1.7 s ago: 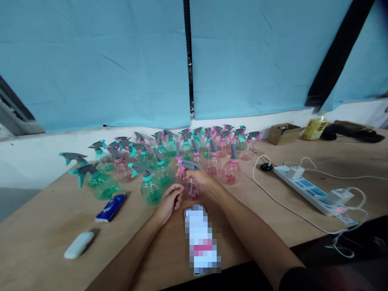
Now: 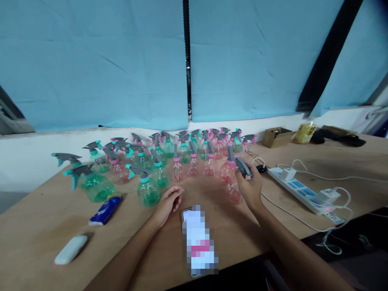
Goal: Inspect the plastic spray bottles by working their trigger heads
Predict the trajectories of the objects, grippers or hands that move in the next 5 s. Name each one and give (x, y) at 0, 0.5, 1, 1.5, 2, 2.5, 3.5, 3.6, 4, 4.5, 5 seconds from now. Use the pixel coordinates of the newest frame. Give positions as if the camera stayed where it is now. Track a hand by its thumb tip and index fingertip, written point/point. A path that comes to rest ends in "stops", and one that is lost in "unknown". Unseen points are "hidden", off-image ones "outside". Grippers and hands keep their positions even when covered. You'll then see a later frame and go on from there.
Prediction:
green spray bottle with grey head: (148, 189) (148, 189) (148, 189) (149, 188) (163, 172) (188, 177) (189, 185) stops
left hand: (181, 191)/(182, 194) (181, 191)/(183, 193) (183, 191)/(183, 194) (184, 193)/(184, 197) (187, 195)/(187, 199) (179, 198)/(174, 202) (180, 191)/(178, 198) (180, 191)/(179, 198) (180, 192)/(179, 198) stops
right hand: (238, 170)/(240, 162) (245, 164)/(248, 162) (177, 177)/(175, 175) (140, 180)/(148, 172) (159, 157)/(160, 158) (180, 161)/(182, 158) (184, 176)/(174, 174) stops

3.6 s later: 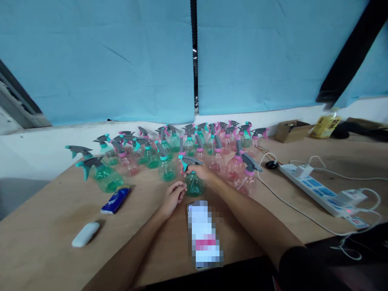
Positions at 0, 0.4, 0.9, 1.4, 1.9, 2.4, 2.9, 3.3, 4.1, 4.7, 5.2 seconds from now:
green spray bottle with grey head: (193, 180) (193, 181) (193, 180) (193, 181) (191, 180) (174, 182) (162, 182) (144, 182) stops
green spray bottle with grey head: (166, 167) (166, 167) (166, 167) (166, 167) (166, 167) (166, 167) (166, 167) (166, 167) (165, 170) (182, 175) (191, 179)
left hand: (185, 185)/(184, 192) (186, 186)/(184, 192) (187, 186)/(185, 194) (186, 187)/(185, 195) (186, 187)/(185, 195) (189, 196)/(190, 200) (186, 187)/(186, 192) (175, 184)/(173, 186) (177, 184)/(172, 194) (177, 188)/(171, 199) (183, 184)/(177, 194)
right hand: (188, 170)/(179, 168) (189, 171)/(180, 169) (188, 171)/(181, 170) (188, 172)/(179, 168) (184, 169)/(179, 167) (176, 176)/(172, 177) (169, 179)/(166, 172) (169, 171)/(162, 168) (163, 174)/(165, 171) (182, 172)/(184, 166) (182, 169)/(176, 163)

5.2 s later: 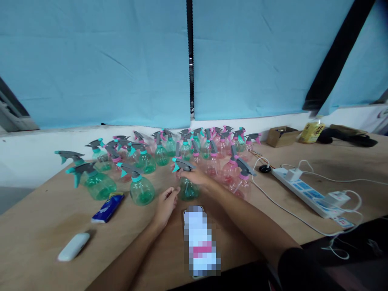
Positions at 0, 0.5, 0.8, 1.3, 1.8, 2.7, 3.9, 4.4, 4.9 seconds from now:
green spray bottle with grey head: (188, 184) (188, 185) (188, 185) (189, 186) (188, 185) (186, 183) (161, 175) stops
pink spray bottle with grey head: (177, 164) (177, 164) (177, 164) (177, 164) (177, 164) (177, 164) (177, 164) (178, 168) (182, 176)
left hand: (179, 189)/(173, 200) (180, 188)/(175, 199) (180, 189)/(176, 199) (180, 188)/(176, 199) (180, 189)/(175, 199) (180, 187)/(183, 197) (178, 189)/(174, 180) (175, 188)/(168, 179) (174, 188)/(171, 182)
right hand: (179, 174)/(173, 168) (182, 176)/(173, 172) (182, 176)/(174, 171) (182, 176)/(173, 171) (181, 174)/(174, 170) (178, 174)/(174, 171) (177, 173)/(173, 161) (178, 167)/(176, 165) (179, 167)/(181, 155)

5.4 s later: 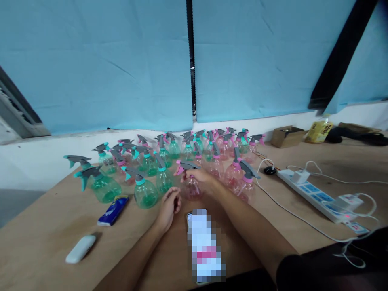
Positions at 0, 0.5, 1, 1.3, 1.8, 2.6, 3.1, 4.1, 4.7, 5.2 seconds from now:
pink spray bottle with grey head: (193, 183) (193, 184) (193, 184) (193, 185) (192, 185) (189, 179) (185, 175) (181, 172) stops
pink spray bottle with grey head: (199, 163) (199, 163) (199, 163) (199, 163) (199, 163) (199, 163) (199, 163) (199, 170) (200, 175) (192, 188)
left hand: (180, 190)/(178, 194) (182, 191)/(180, 196) (184, 192)/(182, 197) (184, 192)/(182, 195) (184, 192)/(182, 196) (186, 193)/(189, 193) (184, 192)/(185, 186) (185, 192)/(186, 186) (184, 193)/(187, 192) (182, 192)/(183, 196)
right hand: (187, 176)/(180, 174) (187, 176)/(181, 176) (187, 176)/(181, 176) (186, 176)/(179, 175) (185, 176)/(180, 178) (183, 169)/(183, 161) (181, 170)/(183, 160) unknown

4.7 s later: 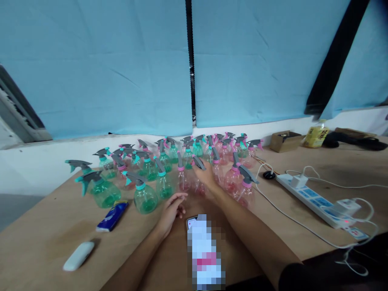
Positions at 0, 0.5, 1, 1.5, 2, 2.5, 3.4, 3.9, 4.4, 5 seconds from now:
pink spray bottle with grey head: (199, 179) (192, 193) (192, 193) (192, 194) (192, 195) (191, 195) (203, 182) (201, 179) (200, 176) (195, 170)
left hand: (184, 198)/(186, 197) (182, 197)/(183, 201) (181, 196)/(181, 201) (181, 197)/(181, 202) (182, 197)/(181, 202) (181, 197)/(181, 203) (182, 197)/(183, 203) stops
right hand: (195, 167)/(192, 164) (186, 184)/(179, 184) (186, 186)/(179, 186) (186, 186)/(181, 186) (187, 186)/(181, 186) (187, 186)/(179, 187) (199, 175)/(201, 162) (201, 174)/(204, 161) (199, 177)/(203, 164) (199, 183)/(199, 169)

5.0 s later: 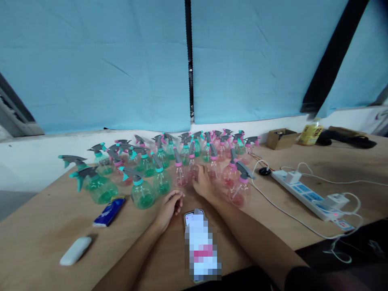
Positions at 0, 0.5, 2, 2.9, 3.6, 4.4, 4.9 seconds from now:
pink spray bottle with grey head: (213, 167) (213, 167) (207, 176) (201, 188) (196, 189) stops
right hand: (196, 179)/(197, 165) (200, 173)/(203, 161) (200, 167)/(205, 157) (195, 181)/(189, 180) (190, 181)/(184, 179) stops

